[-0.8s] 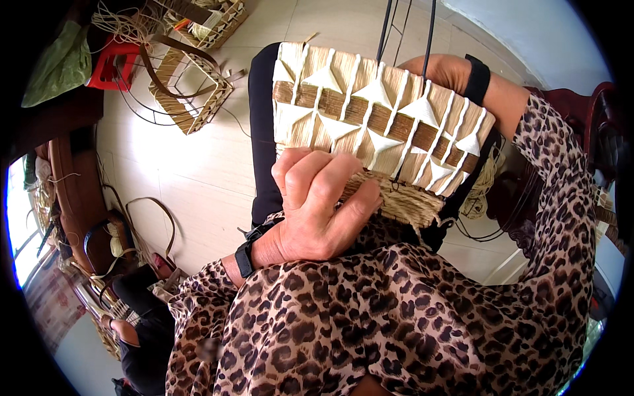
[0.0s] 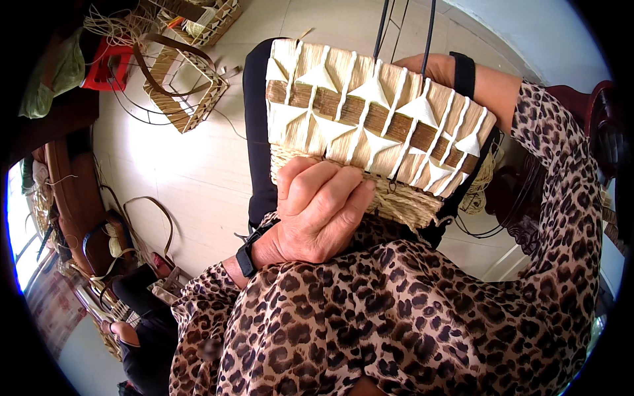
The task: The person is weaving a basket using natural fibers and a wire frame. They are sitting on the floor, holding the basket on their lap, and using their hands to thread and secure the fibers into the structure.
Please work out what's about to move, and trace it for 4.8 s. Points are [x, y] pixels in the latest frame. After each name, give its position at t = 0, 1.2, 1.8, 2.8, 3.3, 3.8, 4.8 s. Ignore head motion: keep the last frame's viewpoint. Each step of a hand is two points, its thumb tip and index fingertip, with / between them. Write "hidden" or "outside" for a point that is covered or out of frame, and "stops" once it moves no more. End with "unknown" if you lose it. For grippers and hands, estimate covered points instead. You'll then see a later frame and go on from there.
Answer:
woven basket with white triangle pattern: [374, 129] [373, 128] [373, 121] [382, 114] [378, 117] [372, 122] [367, 115]
thin brown binding thread: [277, 148] [278, 151] [353, 170] [352, 147] [367, 151] [356, 153] [361, 140]
left hand: [360, 187]/[376, 176] [376, 182]/[377, 170] [363, 177]/[354, 173] [330, 136]/[329, 122] [368, 153]/[365, 147] [339, 134]/[343, 138] [275, 122]/[237, 77]
right hand: [352, 69]/[354, 72] [367, 83]/[358, 82] [445, 44]/[440, 41] [407, 153]/[413, 149] [390, 155]/[409, 160] [389, 158]/[405, 168] [422, 150]/[431, 156]

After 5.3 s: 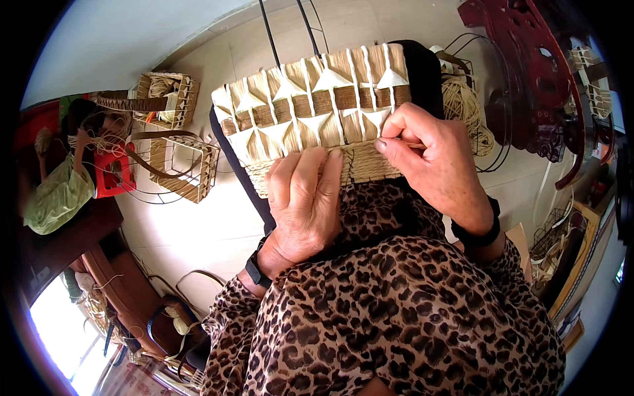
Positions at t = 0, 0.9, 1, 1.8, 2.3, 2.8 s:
woven basket with white triangle pattern: [317, 119] [329, 128] [330, 129] [328, 119] [329, 119] [335, 120]
thin brown binding thread: [347, 146] [369, 155] [369, 156] [365, 147] [359, 149] [367, 155]
left hand: [334, 164]/[344, 144] [344, 174]/[364, 152] [345, 174]/[365, 153] [361, 169]/[364, 136] [339, 173]/[355, 148] [355, 176]/[362, 147]
right hand: [389, 134]/[399, 133] [409, 145]/[428, 149] [413, 146]/[431, 152] [390, 153]/[386, 147] [384, 155]/[389, 157] [390, 177]/[396, 175]

